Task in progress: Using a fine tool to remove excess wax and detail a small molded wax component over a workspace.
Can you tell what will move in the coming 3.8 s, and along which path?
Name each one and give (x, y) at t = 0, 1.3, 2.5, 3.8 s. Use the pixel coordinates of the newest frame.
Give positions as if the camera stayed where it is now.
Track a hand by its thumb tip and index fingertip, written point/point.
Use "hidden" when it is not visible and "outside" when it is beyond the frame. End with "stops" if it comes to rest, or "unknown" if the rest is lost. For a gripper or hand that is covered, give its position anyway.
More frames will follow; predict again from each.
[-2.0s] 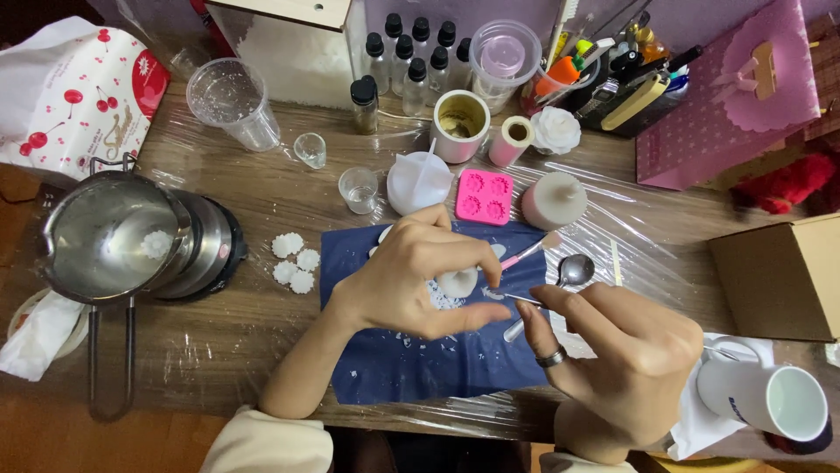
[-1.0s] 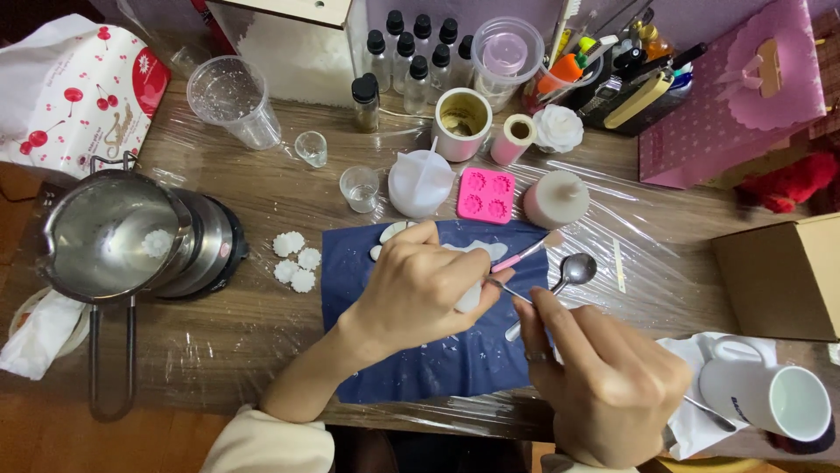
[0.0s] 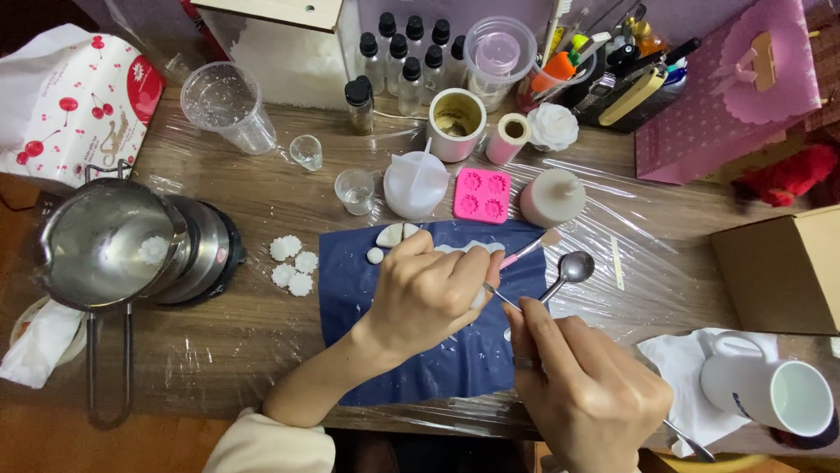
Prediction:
small white molded wax piece: (476, 297) (458, 319) (439, 297) (490, 270)
long metal carving tool: (591, 365) (590, 379) (617, 336) (605, 340)
left hand: (496, 249)/(461, 287) (498, 298)/(455, 310) (508, 315)/(487, 305) (504, 313)/(518, 263)
right hand: (513, 299)/(527, 302) (500, 320)/(510, 317) (538, 306)/(544, 300) (547, 290)/(542, 283)

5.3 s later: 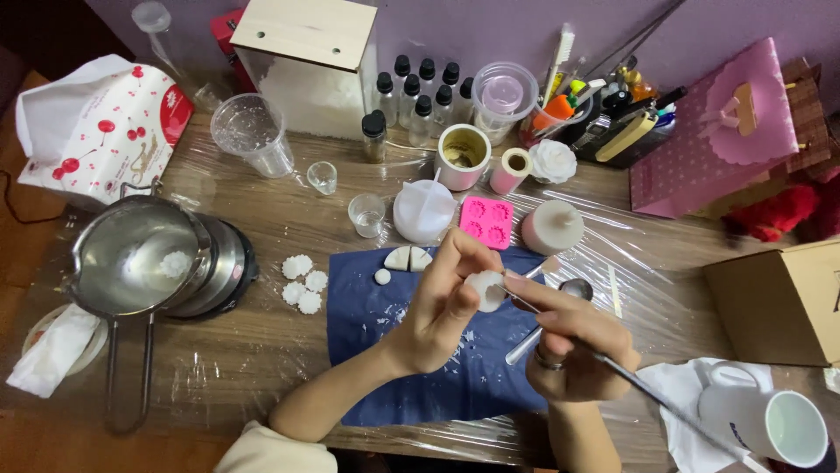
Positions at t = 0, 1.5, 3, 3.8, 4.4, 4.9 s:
small white molded wax piece: (486, 290) (487, 303) (473, 321) (508, 330) (512, 330) (509, 323)
long metal carving tool: (614, 367) (662, 360) (681, 389) (624, 429) (630, 417) (682, 384)
left hand: (471, 294)/(493, 272) (472, 304)/(496, 287) (456, 347)/(476, 300) (509, 365)/(516, 304) (514, 355)/(520, 306) (513, 342)/(522, 298)
right hand: (553, 344)/(544, 322) (558, 330)/(524, 320) (630, 383)/(589, 353) (576, 389)/(551, 362) (570, 371)/(543, 352) (583, 347)/(537, 329)

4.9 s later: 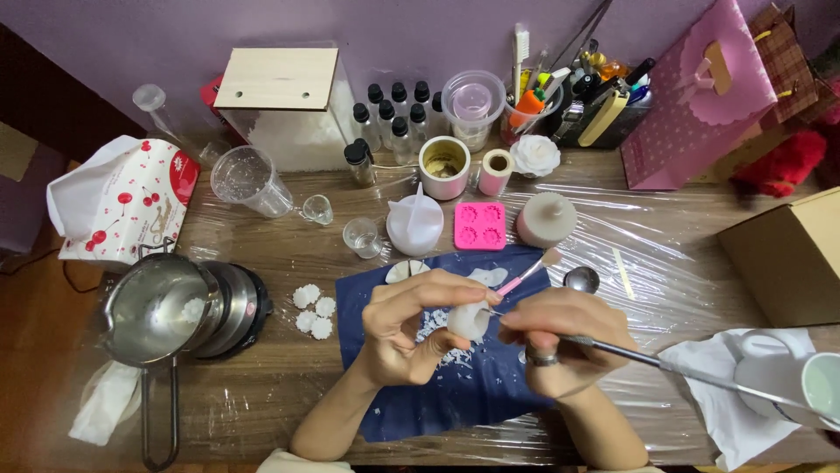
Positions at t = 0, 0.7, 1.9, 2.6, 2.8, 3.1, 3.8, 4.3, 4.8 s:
small white molded wax piece: (469, 321) (464, 305) (465, 306) (473, 311) (472, 313) (479, 320) (477, 318) (460, 292) (458, 366)
long metal carving tool: (640, 357) (641, 343) (599, 386) (581, 399) (574, 410) (590, 404) (608, 392) (642, 389) (660, 377)
left hand: (471, 338)/(481, 295) (441, 306)/(471, 276) (477, 343)/(471, 285) (484, 342)/(477, 288) (483, 345)/(473, 291) (487, 347)/(483, 295) (476, 338)/(485, 293) (462, 315)/(468, 273) (458, 396)/(459, 350)
right hand: (538, 334)/(505, 323) (563, 349)/(521, 351) (540, 367)/(511, 339) (533, 371)/(509, 337) (529, 385)/(507, 343) (537, 380)/(515, 342) (528, 358)/(500, 335) (565, 374)/(521, 350) (571, 366)/(545, 339)

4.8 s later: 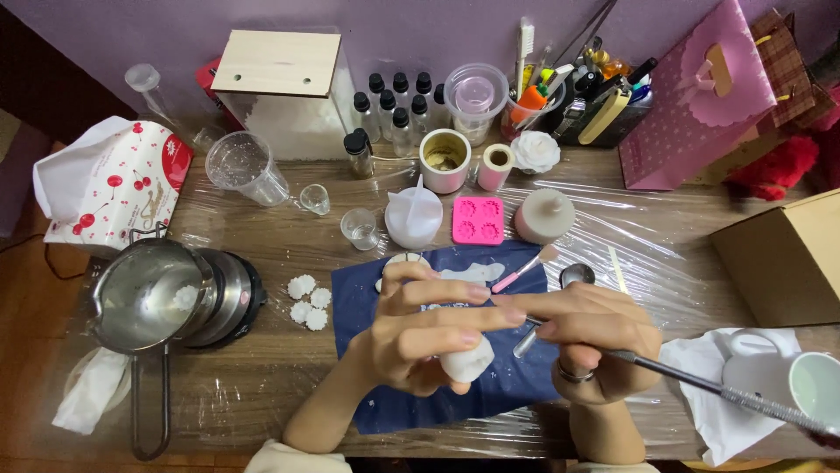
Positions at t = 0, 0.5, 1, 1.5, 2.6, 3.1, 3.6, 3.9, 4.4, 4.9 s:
small white molded wax piece: (466, 359) (455, 350) (464, 307) (468, 313) (476, 315) (445, 320) (448, 355) (444, 351) (448, 321) (444, 287)
long metal carving tool: (669, 372) (685, 355) (586, 400) (567, 414) (654, 351) (675, 350) (673, 321) (673, 331) (668, 346) (646, 358)
left hand: (466, 389)/(466, 342) (458, 380)/(449, 333) (480, 339)/(453, 290) (480, 345)/(454, 301) (476, 342)/(471, 297) (437, 345)/(464, 302) (441, 392)/(464, 330) (439, 390)/(463, 325) (445, 355)/(470, 296) (437, 313)/(465, 270)
right hand: (581, 359)/(552, 333) (617, 362)/(581, 333) (525, 361)/(503, 339) (516, 379)/(502, 348) (538, 330)/(506, 318) (577, 340)/(535, 336) (581, 322)/(538, 314) (587, 340)/(542, 329) (584, 340)/(544, 325) (568, 331)/(533, 315)

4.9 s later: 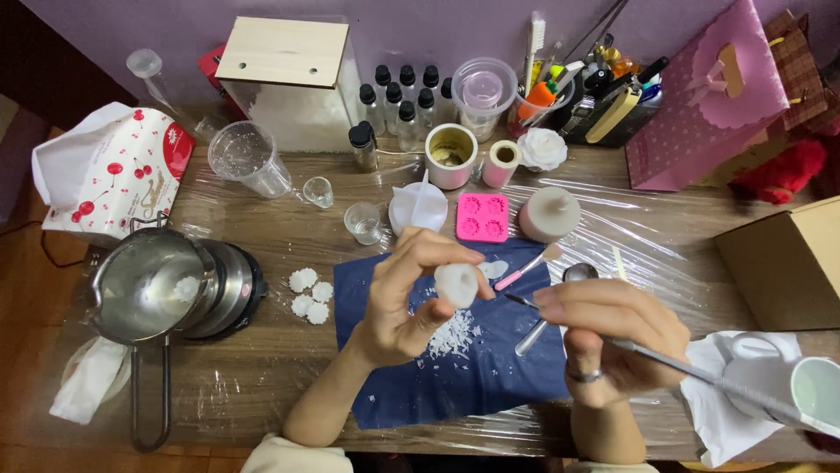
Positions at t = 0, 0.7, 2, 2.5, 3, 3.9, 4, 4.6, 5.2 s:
small white molded wax piece: (457, 284) (484, 312) (487, 309) (473, 301) (478, 330) (487, 325) (486, 328) (483, 324) (476, 324)
long metal carving tool: (663, 360) (578, 416) (662, 359) (679, 340) (679, 353) (576, 420) (588, 426) (604, 427) (643, 374)
left hand: (451, 310)/(477, 267) (490, 340)/(494, 287) (480, 326)/(499, 290) (459, 312)/(490, 286) (473, 341)/(511, 318) (497, 357)/(489, 302) (491, 361)/(491, 307) (480, 353)/(494, 300) (465, 347)/(493, 306)
right hand: (584, 331)/(546, 314) (528, 390)/(535, 357) (550, 328)/(539, 319) (615, 335)/(582, 333) (599, 334)/(579, 338) (529, 388)/(538, 364) (532, 394)/(541, 374) (535, 371)/(535, 358) (536, 353)/(509, 322)

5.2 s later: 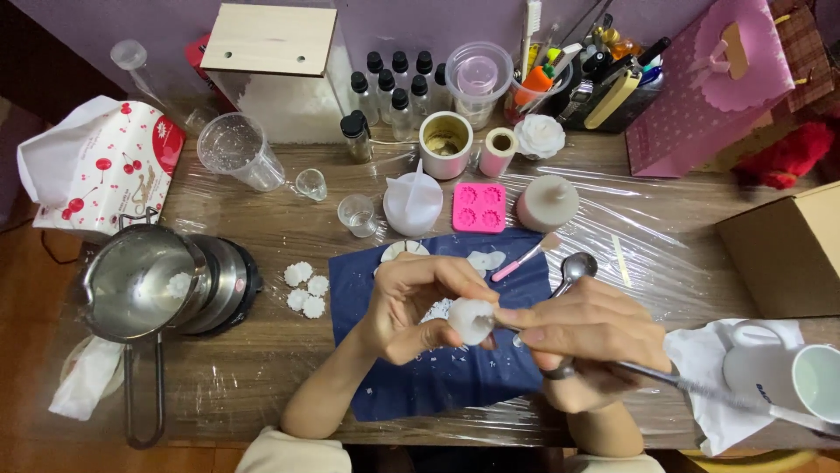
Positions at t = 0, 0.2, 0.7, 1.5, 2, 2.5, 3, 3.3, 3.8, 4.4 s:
small white molded wax piece: (471, 321) (468, 314) (455, 326) (472, 310) (481, 300) (472, 304) (472, 306) (473, 303) (472, 295) (464, 277)
long metal carving tool: (643, 371) (670, 316) (681, 309) (655, 365) (600, 404) (617, 386) (614, 388) (617, 388) (627, 369) (628, 312)
left hand: (459, 344)/(489, 301) (448, 333)/(484, 299) (449, 356)/(463, 307) (467, 333)/(485, 284) (487, 307)/(494, 275) (478, 314)/(490, 283) (473, 316)/(493, 284) (477, 311)/(493, 282) (467, 314)/(500, 280) (451, 291)/(488, 260)
right hand: (533, 349)/(506, 317) (580, 328)/(554, 327) (593, 299)/(576, 306) (573, 347)/(563, 332) (543, 345)/(542, 333) (540, 342)/(534, 333) (532, 351)/(532, 333) (530, 344)/(530, 333) (526, 343)/(520, 324) (533, 309)/(522, 294)

